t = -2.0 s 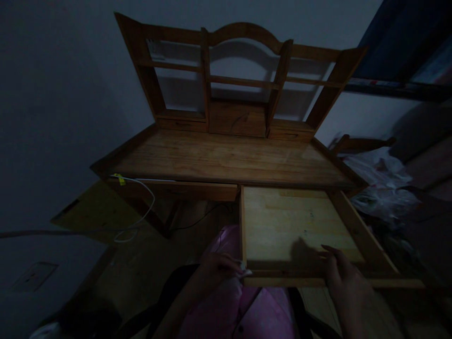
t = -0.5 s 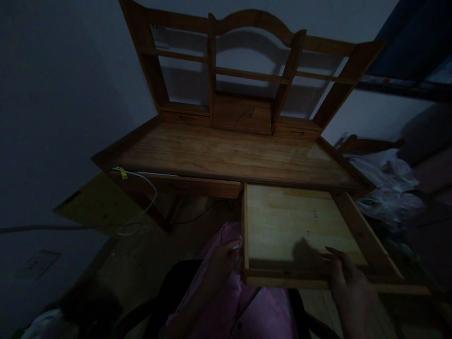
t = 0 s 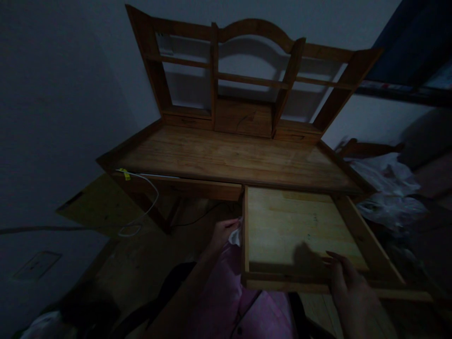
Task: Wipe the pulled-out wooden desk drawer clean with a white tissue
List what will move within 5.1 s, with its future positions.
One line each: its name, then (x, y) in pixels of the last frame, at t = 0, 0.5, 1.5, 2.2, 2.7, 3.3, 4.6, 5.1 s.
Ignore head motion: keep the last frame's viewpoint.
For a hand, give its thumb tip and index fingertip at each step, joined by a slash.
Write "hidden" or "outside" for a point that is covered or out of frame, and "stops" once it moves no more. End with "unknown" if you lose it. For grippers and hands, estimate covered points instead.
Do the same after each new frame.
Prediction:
white tissue: (235, 236) (235, 239) (241, 225) (239, 230) (238, 234) (231, 239) (240, 250) (237, 251)
left hand: (241, 223)/(241, 221) (236, 226)/(235, 224) (241, 228)/(245, 220) (241, 212)/(246, 204) (239, 227)/(246, 225) (228, 231)/(233, 226) (240, 244)/(246, 234) unknown

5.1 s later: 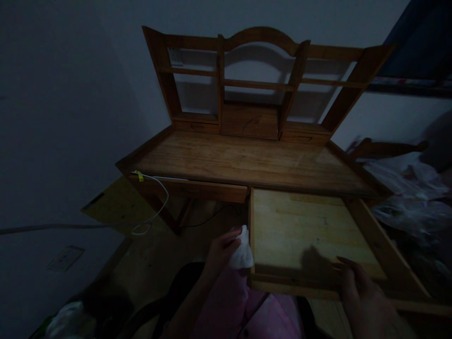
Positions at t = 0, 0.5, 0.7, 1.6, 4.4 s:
white tissue: (243, 251) (239, 251) (243, 260) (298, 302) (273, 300)
right hand: (347, 267)/(343, 260) (347, 268)/(343, 259) (357, 274)/(353, 261) (356, 304)/(314, 278) (262, 296)/(261, 291)

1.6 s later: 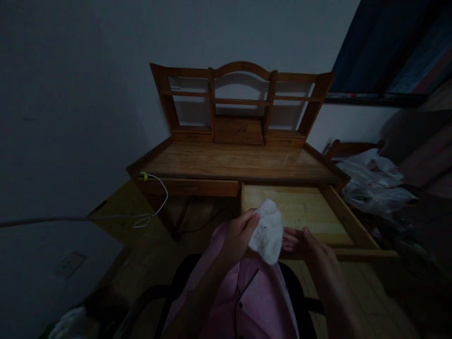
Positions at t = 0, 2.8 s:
white tissue: (267, 232) (260, 258)
left hand: (261, 216)/(264, 227) (247, 214)/(241, 201)
right hand: (302, 229)/(283, 227) (251, 255)/(251, 255)

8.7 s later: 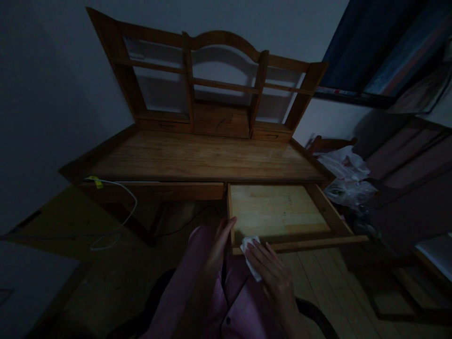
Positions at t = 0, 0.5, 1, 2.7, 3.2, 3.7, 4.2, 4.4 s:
white tissue: (251, 254) (278, 244) (302, 247) (302, 246) (301, 246) (301, 247) (302, 246) (306, 248)
right hand: (265, 271)/(247, 253) (293, 271)/(276, 248) (307, 262)/(299, 244) (304, 259)/(301, 243) (303, 259)/(301, 242) (304, 260)/(300, 242) (305, 257)/(302, 242) (306, 254)/(307, 243)

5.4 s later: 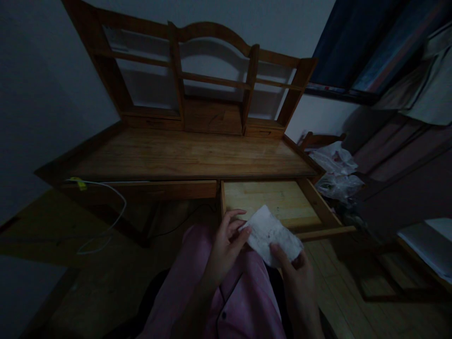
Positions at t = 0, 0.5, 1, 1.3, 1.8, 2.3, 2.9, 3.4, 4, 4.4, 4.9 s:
white tissue: (270, 236) (266, 235) (267, 242) (268, 244) (271, 239) (271, 239) (267, 241) (263, 243) (262, 242) (300, 242) (309, 235)
left hand: (251, 227)/(246, 216) (252, 229)/(253, 226) (253, 229)/(251, 230) (255, 232)/(255, 233) (253, 231)/(252, 223) (253, 237)/(252, 232) (250, 232)/(246, 228) (247, 230)/(245, 221) (246, 228)/(246, 221) (246, 228)/(244, 221) (217, 213)/(218, 211)
right hand: (274, 245)/(279, 233) (276, 244)/(274, 234) (275, 243)/(271, 236) (272, 242)/(268, 243) (281, 240)/(274, 238) (281, 240)/(275, 238) (278, 242)/(275, 239) (274, 245)/(271, 240) (274, 245)/(270, 243) (315, 242)/(312, 239) (309, 245)/(304, 231)

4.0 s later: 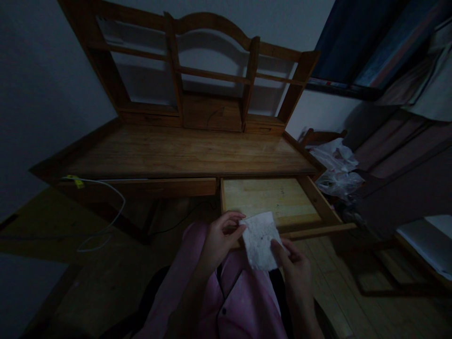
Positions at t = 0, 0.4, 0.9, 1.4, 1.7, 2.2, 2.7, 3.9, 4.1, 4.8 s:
white tissue: (261, 240) (300, 239) (309, 232) (280, 238) (248, 242) (241, 244) (244, 244) (248, 242) (248, 242) (245, 239)
left hand: (246, 226)/(245, 218) (245, 226)/(244, 219) (217, 210)/(218, 209) (220, 212)/(222, 211) (220, 211)/(222, 211) (217, 210)/(220, 210) (212, 209)/(217, 210) stops
right hand: (274, 243)/(270, 241) (315, 240)/(312, 237) (309, 243)/(304, 229) (283, 253)/(274, 234) (254, 260)/(242, 241) (251, 257)/(245, 230) (260, 251)/(253, 233) (250, 257)/(248, 235) (250, 261)/(251, 233) (244, 251)/(235, 236)

